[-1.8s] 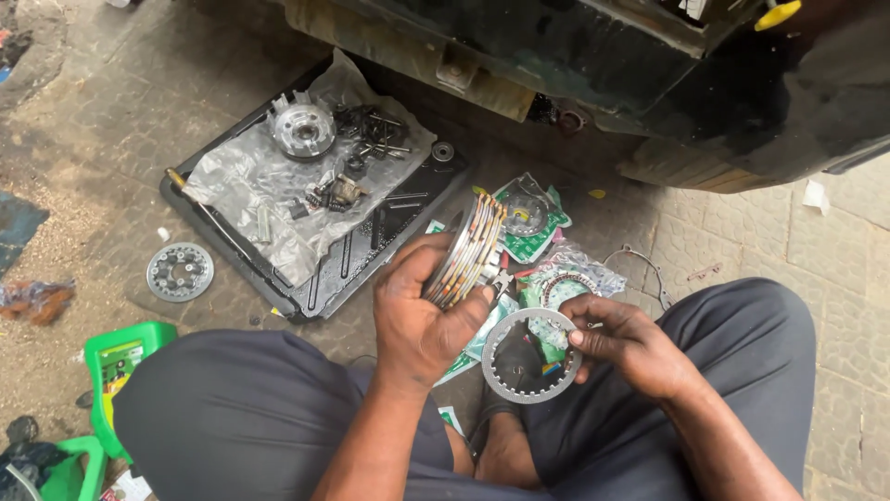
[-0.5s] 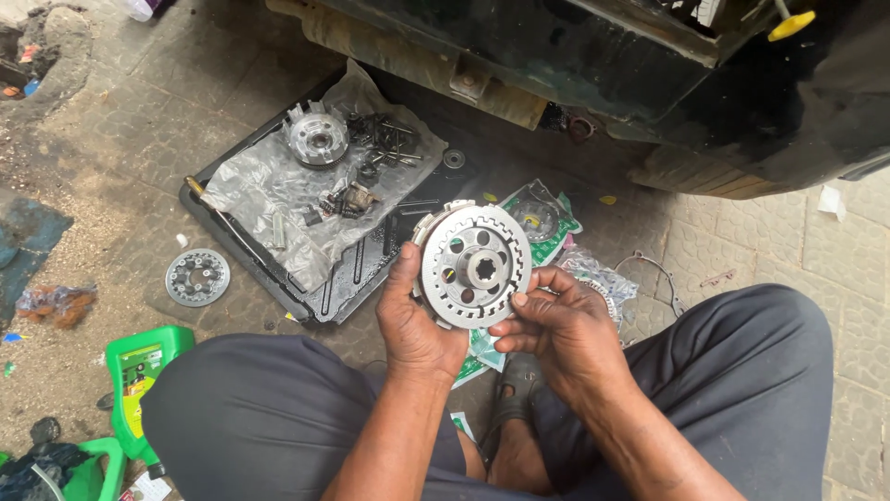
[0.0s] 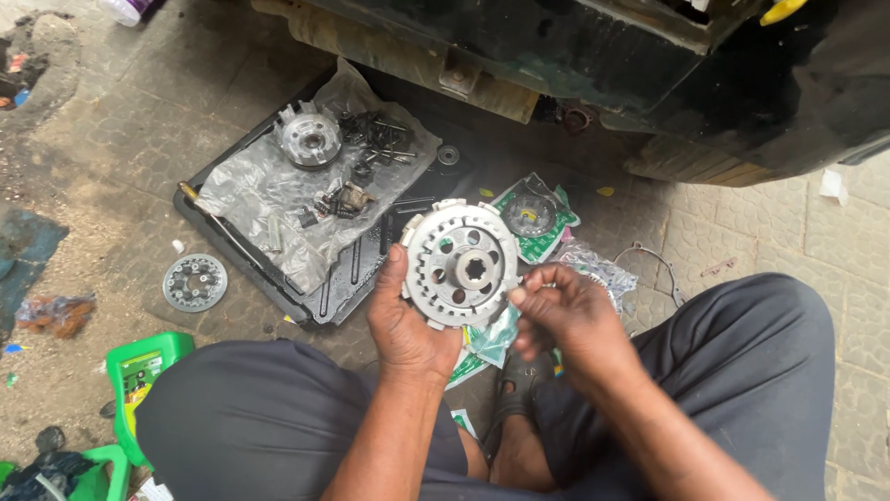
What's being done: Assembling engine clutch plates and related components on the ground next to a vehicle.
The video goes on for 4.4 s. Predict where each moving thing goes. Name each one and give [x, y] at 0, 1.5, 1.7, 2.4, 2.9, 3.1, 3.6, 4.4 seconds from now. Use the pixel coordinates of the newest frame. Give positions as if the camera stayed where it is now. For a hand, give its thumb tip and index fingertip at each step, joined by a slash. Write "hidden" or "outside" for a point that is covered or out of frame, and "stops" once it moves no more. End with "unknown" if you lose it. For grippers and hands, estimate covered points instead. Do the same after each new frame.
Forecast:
clutch hub with stacked plates: [463, 266] [436, 283] [440, 280] [450, 270] [484, 291] [470, 282] [419, 256] [443, 278]
toothed steel clutch ring: [463, 264] [437, 283] [442, 280] hidden hidden hidden hidden hidden
brown friction ring: hidden [603, 267] [538, 296] [444, 280] [475, 295] [458, 289] [401, 256] [440, 281]
left hand: [393, 248]/[432, 225] [401, 259]/[409, 252] [385, 259]/[412, 242] [377, 257]/[414, 233] [443, 268]/[472, 248] [437, 269]/[452, 245] [374, 252]/[389, 234] [398, 256]/[451, 245]
right hand: [516, 296]/[527, 292] [596, 260]/[598, 252] [533, 282]/[533, 277] [498, 327]/[509, 302] [547, 277]/[527, 231] [516, 254]/[505, 243] [461, 322]/[465, 310] [578, 363]/[568, 353]

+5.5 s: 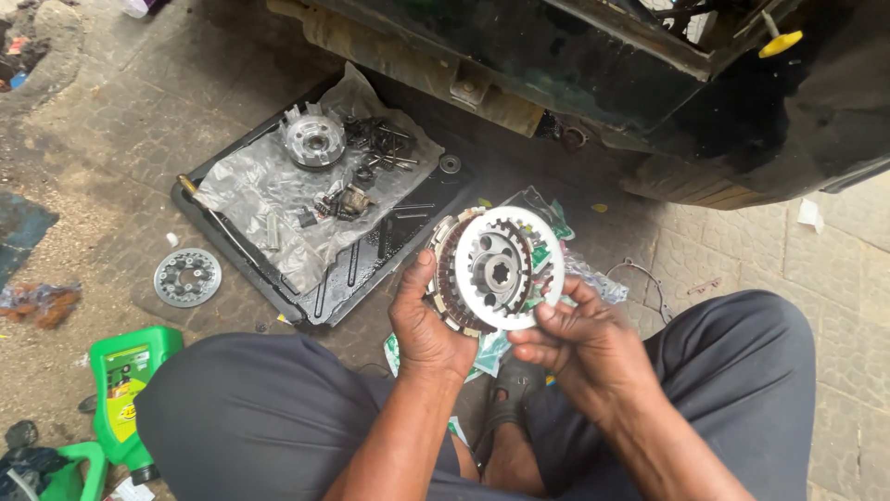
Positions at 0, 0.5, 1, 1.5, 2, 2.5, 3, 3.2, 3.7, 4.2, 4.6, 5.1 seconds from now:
clutch hub with stacked plates: [481, 271] [487, 271] [491, 271] [497, 274] [481, 269] [431, 279] [459, 284] [460, 272] [508, 273] [524, 282] [539, 288] [579, 287]
toothed steel clutch ring: [509, 269] [491, 271] [495, 273] [499, 278] [483, 269] [432, 280] [460, 284] [462, 272] [504, 273] hidden hidden hidden
brown friction ring: [573, 307] [573, 307] [573, 307] [573, 307] [573, 307] [573, 307] [549, 239] [556, 231] [514, 273] [529, 281] [547, 288] [597, 287]
left hand: [424, 252]/[455, 229] [420, 252]/[459, 230] [429, 253]/[470, 232] [460, 268]/[478, 235] [433, 261]/[453, 231] [395, 272]/[405, 253] [408, 262]/[430, 247] [391, 254]/[429, 234] [437, 248]/[477, 232] [468, 266]/[499, 242] [487, 280]/[519, 244] [446, 245]/[575, 227]
right hand: [541, 305]/[535, 283] [518, 313]/[515, 300] [512, 316]/[519, 309] [513, 320]/[520, 319] [600, 236]/[591, 246] [598, 312]/[605, 305] [598, 246]/[590, 240] [608, 255]/[601, 242] [563, 288]/[568, 284] [586, 295]/[559, 264] [595, 303]/[563, 261] [646, 297]/[608, 264]

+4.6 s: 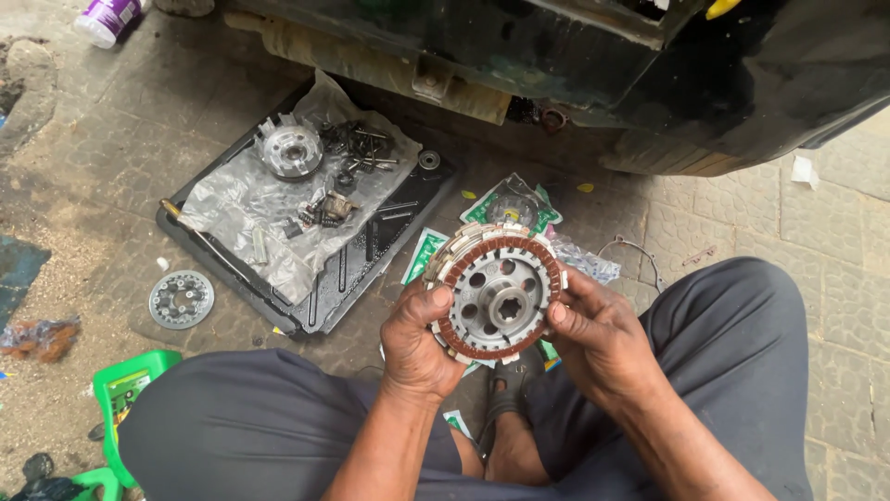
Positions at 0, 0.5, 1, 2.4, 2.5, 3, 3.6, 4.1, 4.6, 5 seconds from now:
clutch hub with stacked plates: [496, 296] [531, 294] [512, 323] [522, 348] [523, 348] [528, 348] [534, 347] [529, 348] stops
brown friction ring: [501, 298] [542, 294] [522, 319] hidden hidden hidden hidden hidden hidden [542, 345]
left hand: [438, 296]/[474, 253] [380, 268]/[517, 234] [452, 297]/[507, 268] [474, 322]/[507, 275] [473, 323]/[504, 276] [476, 330]/[507, 277] [476, 320]/[510, 282] [473, 313]/[508, 280] [490, 321]/[510, 278] [481, 321]/[512, 283]
right hand: [551, 308]/[524, 265] [602, 296]/[568, 264] [601, 329]/[591, 299] [539, 375]/[533, 330] [538, 375]/[534, 334] [535, 381]/[528, 337] [526, 387]/[524, 322] [521, 378]/[520, 347] [523, 385]/[521, 348] [563, 371]/[551, 324]

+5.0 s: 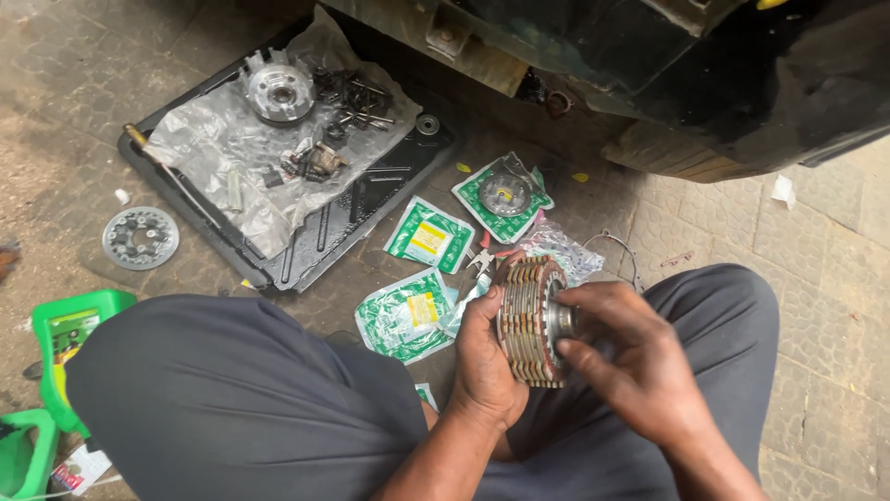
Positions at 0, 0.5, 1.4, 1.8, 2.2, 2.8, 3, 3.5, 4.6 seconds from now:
clutch hub with stacked plates: [534, 321] [537, 326] [546, 325] [547, 326] [543, 328] [538, 329] [535, 328] [507, 335] [516, 317]
brown friction ring: [552, 321] [553, 326] hidden hidden hidden hidden [551, 328] hidden [528, 313]
silver pressure plate with posts: [505, 193] [505, 193] [505, 193] [505, 193] [505, 193] [505, 193] [505, 193] [500, 198] [608, 288]
left hand: [491, 291]/[524, 257] [500, 291]/[529, 259] [512, 299]/[532, 261] [519, 301]/[534, 262] [519, 301]/[536, 264] [507, 287]/[536, 262] [493, 290]/[522, 268] [471, 337]/[490, 311] [455, 294]/[497, 260]
right hand: [568, 350]/[563, 302] [572, 348]/[578, 303] [533, 362]/[539, 322] [531, 366]/[536, 332] [532, 367]/[538, 332] [556, 367]/[553, 325] [584, 311]/[583, 284] [511, 200]/[523, 190] [617, 352]/[625, 232]

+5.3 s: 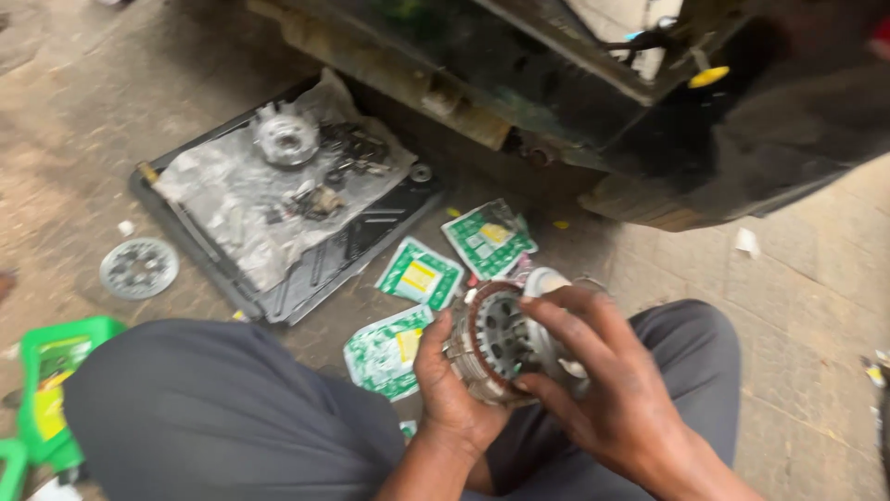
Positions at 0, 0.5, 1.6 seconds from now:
clutch hub with stacked plates: [491, 344] [489, 348] [508, 362]
silver pressure plate with posts: [553, 331] [532, 341] [536, 363]
left hand: [437, 314]/[492, 288] [449, 318]/[511, 298] [478, 319]/[511, 292]
right hand: [522, 388]/[522, 306] [514, 424]/[505, 364] [544, 424]/[533, 306]

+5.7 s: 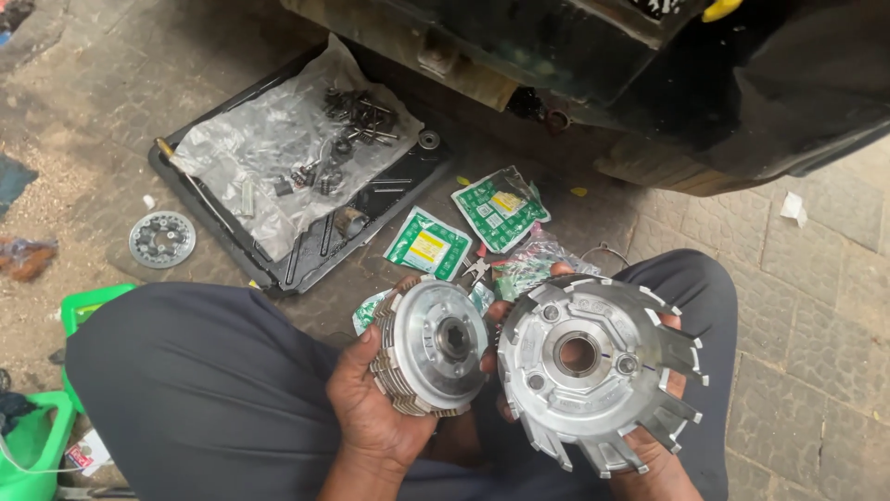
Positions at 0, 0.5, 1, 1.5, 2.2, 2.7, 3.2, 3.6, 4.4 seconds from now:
clutch hub with stacked plates: [428, 348] [424, 353] [424, 348] [431, 361] [429, 359] [438, 365] [459, 406] [457, 418] [474, 412]
silver pressure plate with posts: [442, 342] [440, 346] [439, 344] [446, 355] [444, 353] [459, 362] hidden hidden hidden
clutch basket with ring gear: hidden hidden [597, 373] [569, 374] [579, 383] [569, 394] [510, 432] [500, 423] [498, 414]
left hand: [366, 328]/[414, 291] [371, 331]/[417, 288] [370, 329]/[410, 292] [379, 339]/[416, 304] [380, 336]/[413, 304] [400, 339]/[427, 302] [420, 348]/[475, 328] [422, 353]/[480, 336] [405, 362]/[487, 323]

